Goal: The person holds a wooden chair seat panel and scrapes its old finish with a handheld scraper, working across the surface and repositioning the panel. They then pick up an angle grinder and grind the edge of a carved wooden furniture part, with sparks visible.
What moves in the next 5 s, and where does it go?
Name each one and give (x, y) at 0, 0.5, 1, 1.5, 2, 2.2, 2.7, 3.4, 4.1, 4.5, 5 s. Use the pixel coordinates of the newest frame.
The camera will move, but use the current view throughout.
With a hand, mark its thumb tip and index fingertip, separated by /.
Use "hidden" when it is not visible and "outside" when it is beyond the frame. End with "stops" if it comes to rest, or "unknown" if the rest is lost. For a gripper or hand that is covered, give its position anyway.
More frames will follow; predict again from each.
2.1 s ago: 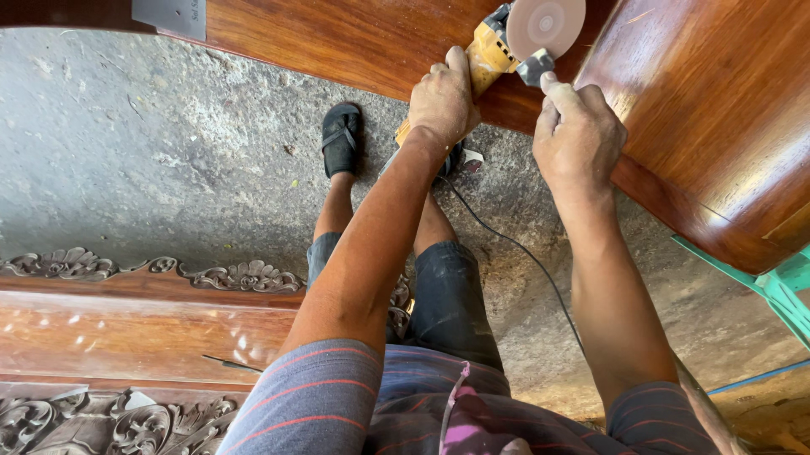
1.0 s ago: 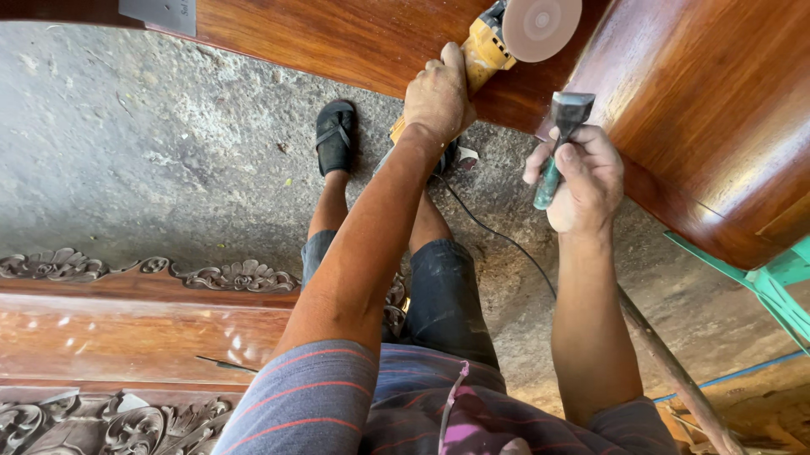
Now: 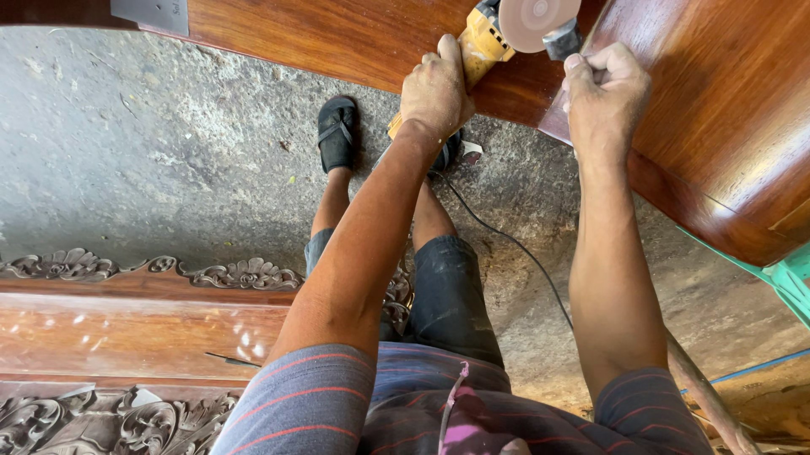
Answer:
green-handled metal scraper: (568, 61) (561, 64) (538, 94) (581, 61) (576, 57) (573, 61) (561, 68) (568, 52) (561, 55) (562, 63) (548, 74)
right hand: (569, 55)/(576, 71) (558, 61)/(566, 79) (549, 97)/(547, 98) (591, 86)/(582, 60) (586, 84)/(579, 51) (581, 87)/(574, 56) (568, 90)/(561, 67) (568, 81)/(568, 54) (571, 85)/(565, 47) (573, 87)/(566, 57) (555, 102)/(553, 72)

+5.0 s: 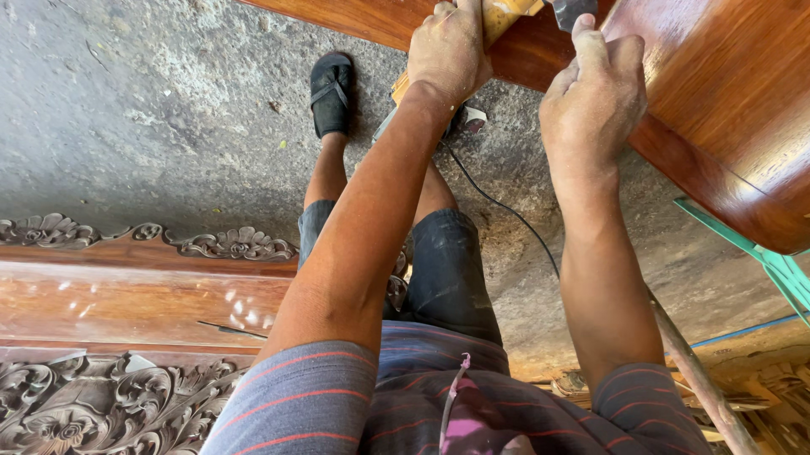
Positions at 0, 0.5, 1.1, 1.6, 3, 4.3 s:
yellow angle grinder: (499, 10) (501, 7) (501, 8) (500, 12) (497, 10) (543, 41)
green-handled metal scraper: (580, 28) (583, 101) (607, 39) (602, 14) (597, 49) (538, 177)
left hand: (472, 46)/(466, 9) (473, 49)/(466, 6) (472, 52)/(464, 7) (470, 45)/(465, 12) (473, 53)/(462, 8) (577, 58)/(549, 30)
right hand: (584, 62)/(586, 25) (571, 104)/(572, 94) (616, 57)/(617, 20) (612, 39)/(610, 7) (606, 20)/(592, 44) (539, 149)/(517, 159)

